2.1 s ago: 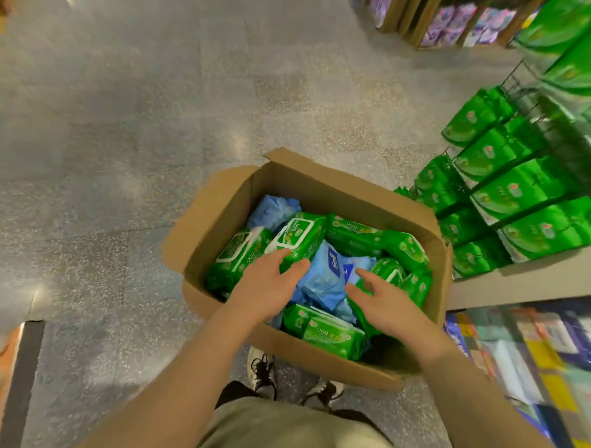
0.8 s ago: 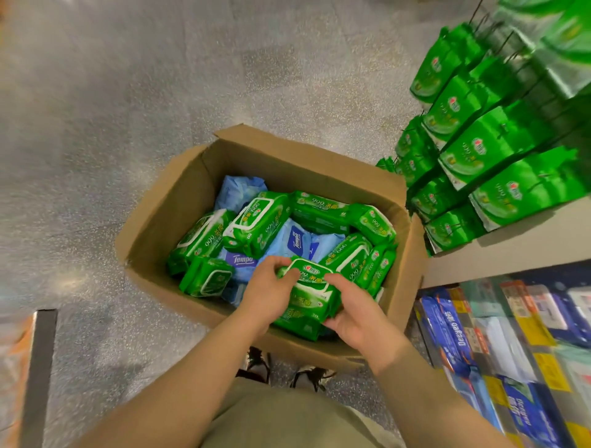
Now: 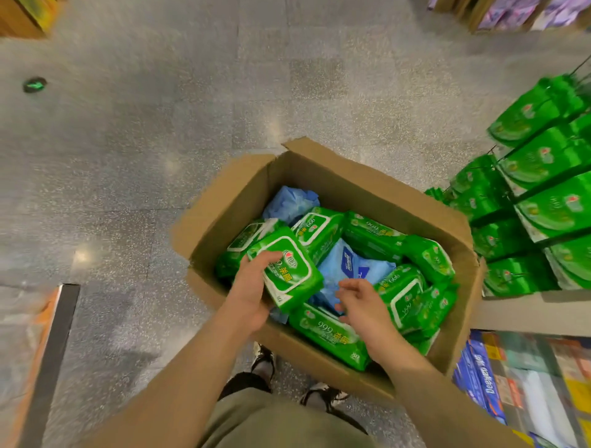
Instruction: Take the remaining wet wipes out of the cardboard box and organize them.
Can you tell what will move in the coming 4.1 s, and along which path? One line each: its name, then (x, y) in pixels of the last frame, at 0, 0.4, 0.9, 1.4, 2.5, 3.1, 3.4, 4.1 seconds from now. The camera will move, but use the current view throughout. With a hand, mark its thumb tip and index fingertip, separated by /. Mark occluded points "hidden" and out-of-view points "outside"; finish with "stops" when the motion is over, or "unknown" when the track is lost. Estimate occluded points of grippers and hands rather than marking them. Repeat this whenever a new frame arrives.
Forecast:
small green lidded wipes pack: (286, 268) (236, 248) (242, 231) (283, 231) hidden hidden hidden outside
small green lidded wipes pack: hidden hidden (256, 291) (347, 271) (347, 279) (311, 269) (328, 261) (466, 400)
small green lidded wipes pack: (429, 259) (429, 259) (429, 259) (429, 259) (414, 248) (421, 243) (392, 222) (530, 346)
left hand: (287, 254)/(279, 247) (237, 226)/(245, 228) (243, 211)/(252, 217) (288, 213)/(279, 209) (346, 263)/(327, 252) (310, 251)/(299, 246) (331, 232)/(317, 234) (522, 308)/(526, 349)
right hand: (340, 289)/(339, 286) (277, 297)/(276, 252) (258, 300)/(266, 268) (344, 264)/(361, 249) (401, 260)/(429, 242) (418, 257)/(437, 233) (396, 236)/(411, 201) outside

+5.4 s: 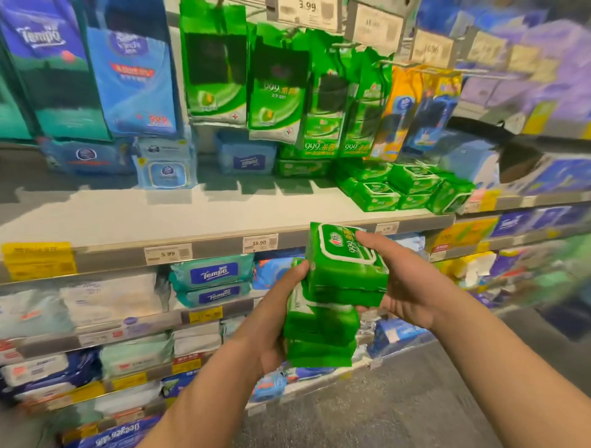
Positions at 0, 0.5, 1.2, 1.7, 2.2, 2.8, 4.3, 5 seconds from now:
small green lidded wipes pack: (320, 352) (339, 267) (358, 225) (355, 222) (357, 235) (363, 216) (392, 197) (389, 202)
small green lidded wipes pack: (320, 321) (344, 225) (361, 190) (357, 185) (370, 200) (439, 189) (435, 197) (435, 197)
small green lidded wipes pack: (346, 263) (395, 202) (383, 186) (381, 180) (384, 176) stops
left hand: (305, 265)/(337, 287) (344, 195)/(358, 213) (350, 168)/(365, 179) (347, 165)/(363, 182) (359, 176)/(344, 191) (380, 198)/(356, 189) (400, 176)/(388, 173) (395, 214)/(388, 187)
right hand: (354, 239)/(334, 248) (408, 187)/(395, 190) (394, 176)/(409, 190) (390, 173)/(405, 191) (375, 175)/(368, 202) (429, 195)/(442, 176) (413, 194)/(402, 185) (405, 208)/(391, 179)

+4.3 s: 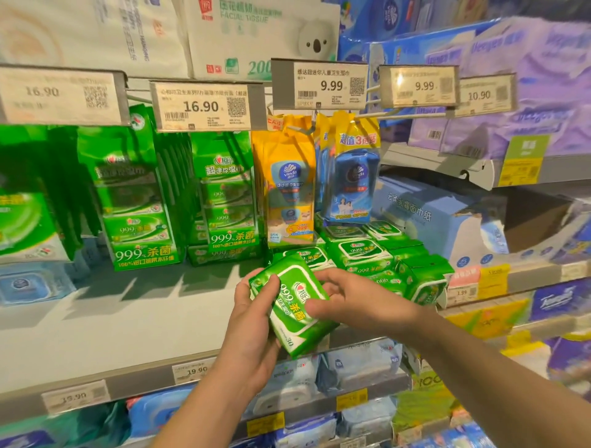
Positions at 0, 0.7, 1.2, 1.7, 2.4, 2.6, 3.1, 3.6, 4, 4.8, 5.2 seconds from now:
small green lidded wipes pack: (294, 303) (308, 304) (307, 308) (304, 310) (316, 304) (316, 304) hidden hidden hidden hidden hidden
left hand: (280, 279)/(276, 271) (303, 329)/(290, 286) (299, 316)/(292, 291) (299, 315)/(293, 289) (231, 390)/(197, 352) outside/(78, 438) unknown
right hand: (303, 309)/(306, 284) (324, 316)/(298, 272) (329, 320)/(317, 283) (324, 310)/(319, 284) (280, 347)/(274, 313) (208, 406)/(215, 353) unknown

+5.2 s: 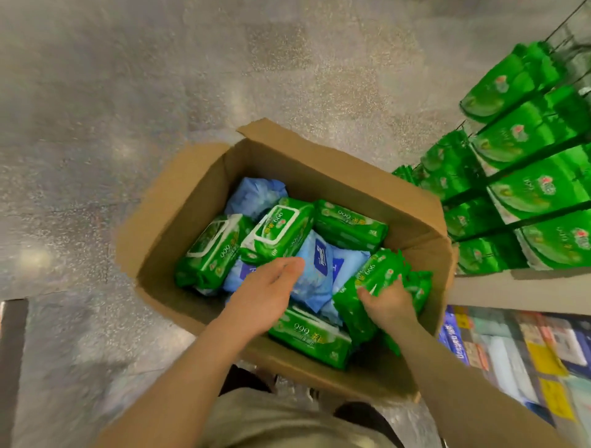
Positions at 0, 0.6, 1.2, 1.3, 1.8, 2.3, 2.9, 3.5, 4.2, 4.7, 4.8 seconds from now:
flat green wipes pouch: (386, 275) (395, 283) (324, 286) (319, 288) (298, 308) (301, 304) (288, 263) (285, 287) (277, 288) (328, 284) (341, 285)
flat green wipes pouch: (418, 288) (418, 288) (418, 288) (418, 288) (399, 287) (394, 282) (311, 283) (303, 286) (293, 283) (344, 288) (358, 291)
flat green wipes pouch: hidden hidden hidden (382, 355) (382, 355) (382, 355) (382, 355) (382, 355) (358, 343) (533, 372) hidden
left hand: (297, 261)/(300, 255) (323, 274)/(325, 281) (352, 273)/(339, 274) (345, 273)/(336, 274) (322, 291)/(323, 290) (318, 283)/(320, 283) (321, 260)/(333, 276) (309, 271)/(318, 272) (303, 270)/(309, 268) (357, 272)/(362, 276) (369, 275)/(377, 280)
right hand: (356, 289)/(389, 288) (387, 307)/(395, 296) (393, 289)/(394, 281) (409, 290)/(414, 289) (377, 305)/(391, 307) (369, 291)/(402, 298) (305, 304)/(319, 280) (372, 320)/(383, 312) (365, 342)/(367, 339) (436, 328)/(435, 324) (453, 322)/(451, 317)

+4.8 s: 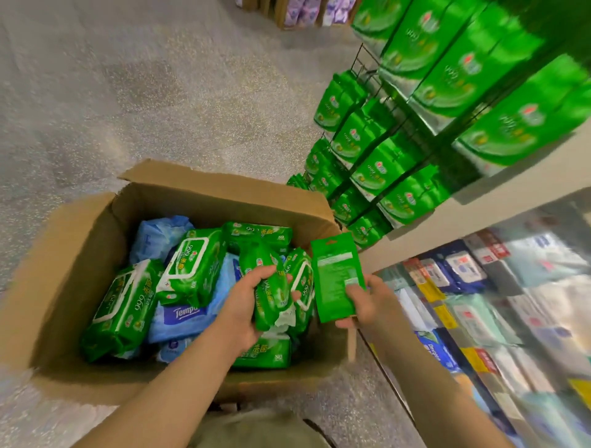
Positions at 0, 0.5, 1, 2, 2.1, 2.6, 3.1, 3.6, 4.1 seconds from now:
flat green wipes pouch: (259, 288) (412, 325) outside outside outside outside outside outside outside
flat green wipes pouch: (273, 288) (495, 418) outside outside outside outside outside outside outside
left hand: (277, 271)/(286, 273) (446, 333)/(466, 351) outside outside outside outside outside outside outside
right hand: (349, 284)/(347, 281) (446, 382)/(452, 338) outside outside outside outside unknown

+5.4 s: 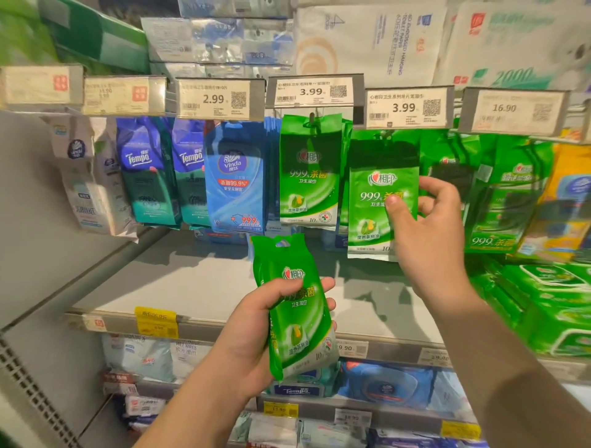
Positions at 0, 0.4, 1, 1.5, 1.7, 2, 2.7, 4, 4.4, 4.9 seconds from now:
flat green wipes pouch: (295, 307) (295, 308) (290, 310) (300, 252) (311, 212) (315, 172) (313, 181) (303, 184) hidden hidden
flat green wipes pouch: (381, 199) (394, 187) (379, 189) (382, 183) (382, 183) (382, 183) (382, 183) (382, 183) hidden hidden
left hand: (306, 286)/(334, 285) (307, 291)/(333, 287) (300, 293)/(326, 290) (297, 226)/(312, 221) (311, 219)/(315, 214) (300, 197)/(313, 200) (301, 210)/(313, 225) outside/(166, 420) outside unknown
right hand: (389, 188)/(414, 173) (402, 174)/(432, 153) (386, 191)/(411, 182) (311, 254)/(308, 271) (324, 218)/(320, 232) (325, 174)/(322, 196) (320, 198)/(328, 231) (227, 427)/(225, 399) outside unknown

